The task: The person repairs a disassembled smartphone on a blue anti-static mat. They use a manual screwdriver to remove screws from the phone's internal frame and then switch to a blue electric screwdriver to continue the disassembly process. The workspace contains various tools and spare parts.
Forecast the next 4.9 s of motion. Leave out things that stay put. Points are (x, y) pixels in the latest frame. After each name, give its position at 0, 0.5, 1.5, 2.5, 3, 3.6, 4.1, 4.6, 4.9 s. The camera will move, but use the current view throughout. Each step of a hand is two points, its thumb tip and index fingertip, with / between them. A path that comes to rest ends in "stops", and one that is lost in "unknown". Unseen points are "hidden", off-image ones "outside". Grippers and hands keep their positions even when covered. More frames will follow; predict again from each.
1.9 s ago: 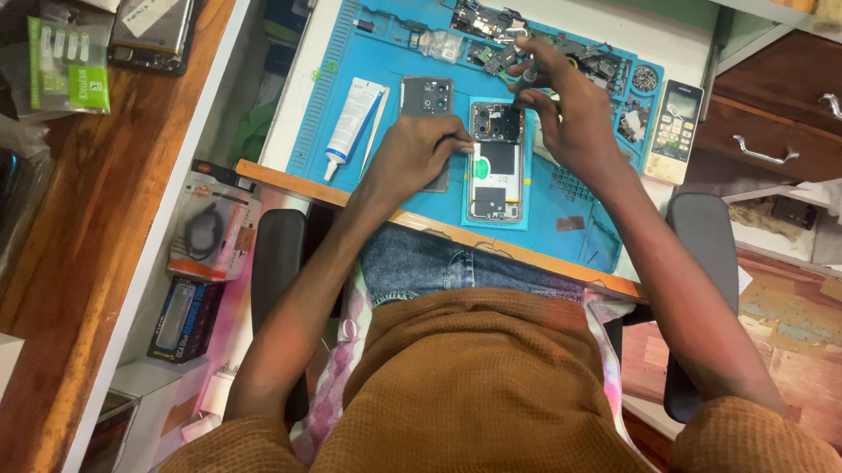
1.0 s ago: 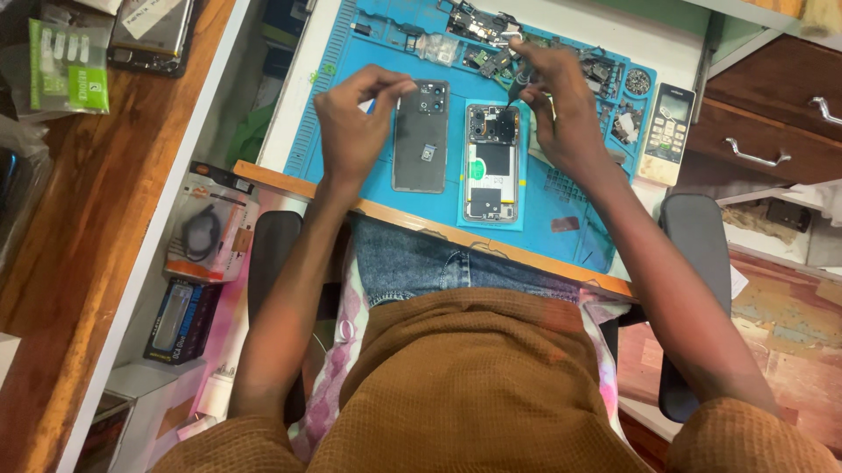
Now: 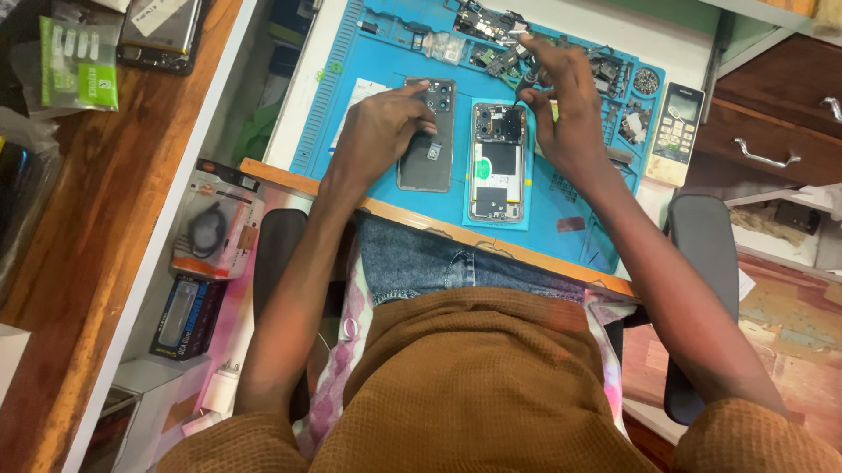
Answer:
left hand: (425, 121)/(430, 117) (436, 142)/(435, 147) (463, 126)/(465, 117) (467, 130)/(468, 121) (458, 121)/(460, 113) (452, 118)/(455, 113) (454, 122)/(454, 119) stops
right hand: (528, 90)/(527, 39) (535, 93)/(525, 40) (507, 99)/(564, 39) (507, 102)/(569, 46) (519, 97)/(580, 43) (522, 72)/(568, 17) (518, 72)/(560, 17) stops

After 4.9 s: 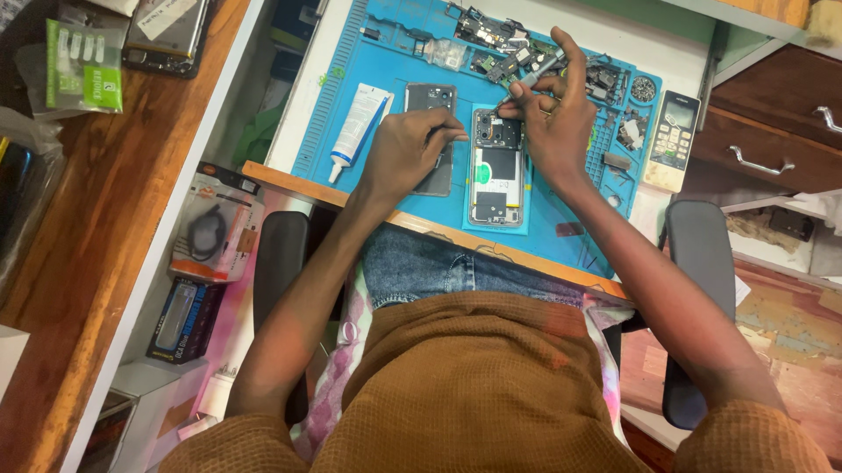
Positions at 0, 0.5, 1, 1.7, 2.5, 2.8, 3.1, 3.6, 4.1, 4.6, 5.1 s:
silver precision screwdriver: (531, 80) (533, 80) (486, 71) (496, 81) (490, 85) (485, 90) (485, 92) (488, 95) (562, 148) (543, 162) (541, 151)
left hand: (463, 133)/(460, 129) (464, 134)/(459, 131) (464, 145)/(463, 144) (470, 155)/(471, 154) (473, 159)/(472, 158) (472, 157)/(473, 156) (473, 159)/(470, 155) (472, 161)/(476, 153) (479, 160)/(475, 156) (488, 158)/(478, 159) (490, 154)/(489, 151)
right hand: (518, 84)/(560, 32) (522, 83)/(561, 29) (492, 86)/(483, 39) (502, 91)/(490, 32) (506, 94)/(487, 40) (502, 98)/(476, 49) (502, 101)/(484, 58) (488, 109)/(489, 51) (540, 166)/(565, 109) (526, 175)/(550, 122) (530, 157)/(552, 107)

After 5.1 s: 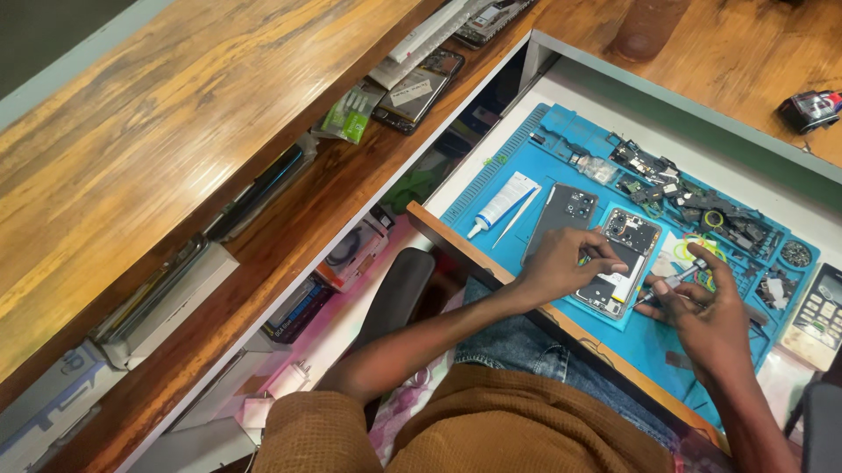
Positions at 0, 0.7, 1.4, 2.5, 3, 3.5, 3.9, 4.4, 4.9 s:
silver precision screwdriver: (671, 281) (688, 276) (713, 290) (697, 294) (669, 289) (672, 289) stops
left hand: (620, 268)/(619, 266) (627, 290)/(625, 280) (643, 296)/(639, 287) (625, 286)/(624, 278) (604, 291)/(600, 281) (606, 292)/(599, 281) (596, 287)/(606, 279) (613, 293)/(599, 283) (610, 292)/(598, 283)
right hand: (658, 283)/(690, 246) (681, 274)/(733, 246) (694, 290)/(779, 273) (684, 290)/(745, 266) (661, 285)/(712, 257) (661, 289)/(710, 258) (660, 291)/(709, 259) (664, 294)/(714, 261) (665, 291)/(716, 262)

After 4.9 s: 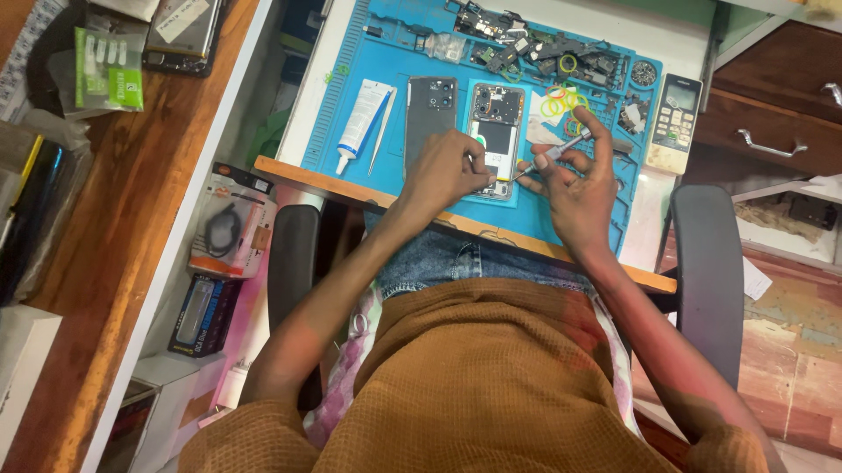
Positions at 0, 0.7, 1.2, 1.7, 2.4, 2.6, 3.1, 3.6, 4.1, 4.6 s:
silver precision screwdriver: (550, 156) (549, 156) (551, 160) (550, 163) (521, 178) (512, 181) (518, 177) stops
left hand: (492, 177)/(478, 171) (496, 176)/(487, 181) (499, 177)/(486, 186) (495, 182)/(487, 188) (505, 198)/(502, 200) (508, 201)/(497, 197) (500, 193)/(493, 190) (486, 193)/(493, 189) (488, 189)/(487, 182) (485, 182)/(489, 178)
right hand: (540, 158)/(579, 110) (543, 159)/(579, 106) (547, 166)/(577, 115) (544, 170)/(576, 112) (527, 192)/(525, 146) (530, 192)/(511, 151) (534, 181)/(517, 140) (518, 196)/(513, 154) (543, 183)/(525, 144) (529, 188)/(523, 145)

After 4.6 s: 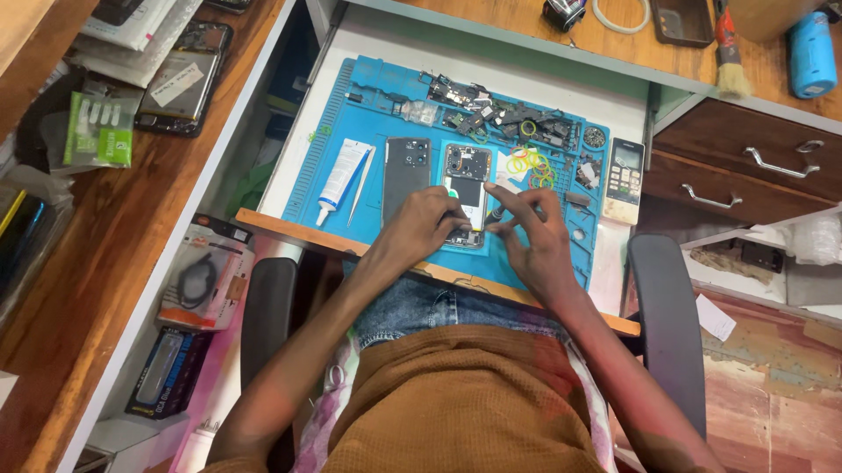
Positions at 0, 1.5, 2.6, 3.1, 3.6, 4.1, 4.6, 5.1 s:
silver precision screwdriver: (493, 217) (495, 224) (525, 203) (513, 216) (496, 211) stops
left hand: (460, 222)/(463, 219) (464, 210)/(469, 203) (470, 219)/(472, 212) (445, 202)/(447, 194) (449, 206)/(449, 198) (447, 205)/(450, 200) (444, 217)/(445, 212) (438, 235)/(452, 230)
right hand: (500, 227)/(494, 189) (496, 234)/(491, 196) (514, 210)/(563, 161) (508, 223)/(538, 174) (488, 218)/(516, 169) stops

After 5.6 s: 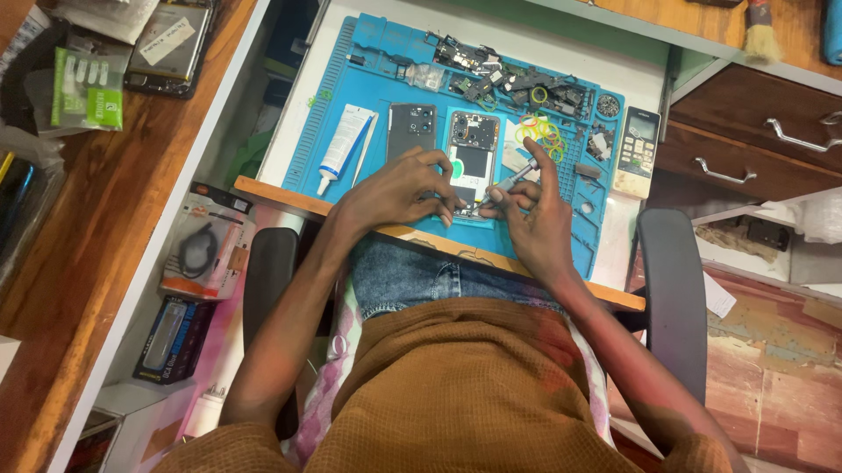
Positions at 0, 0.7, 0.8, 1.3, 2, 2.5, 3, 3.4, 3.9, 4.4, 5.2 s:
silver precision screwdriver: (505, 185) (502, 185) (499, 188) (480, 198) (480, 196) (473, 194) (477, 198) (465, 200) (469, 199) (471, 200) (476, 195)
left hand: (443, 216)/(454, 216) (451, 228)/(458, 222) (449, 224)/(453, 220) (448, 221)/(454, 215) (446, 217)/(456, 211) (448, 216)/(457, 205) (448, 205)/(453, 201) (446, 194)/(453, 185) (450, 193)/(456, 182) (449, 192)/(453, 180) (450, 199)/(454, 190)
right hand: (496, 191)/(528, 141) (495, 195)/(526, 139) (496, 199)/(515, 144) (494, 206)/(472, 176) (488, 207)/(480, 167) (491, 206)/(465, 172) (488, 210)/(475, 176) (484, 212)/(466, 189) (476, 211)/(469, 176) (483, 211)/(469, 184) (481, 209)/(482, 164)

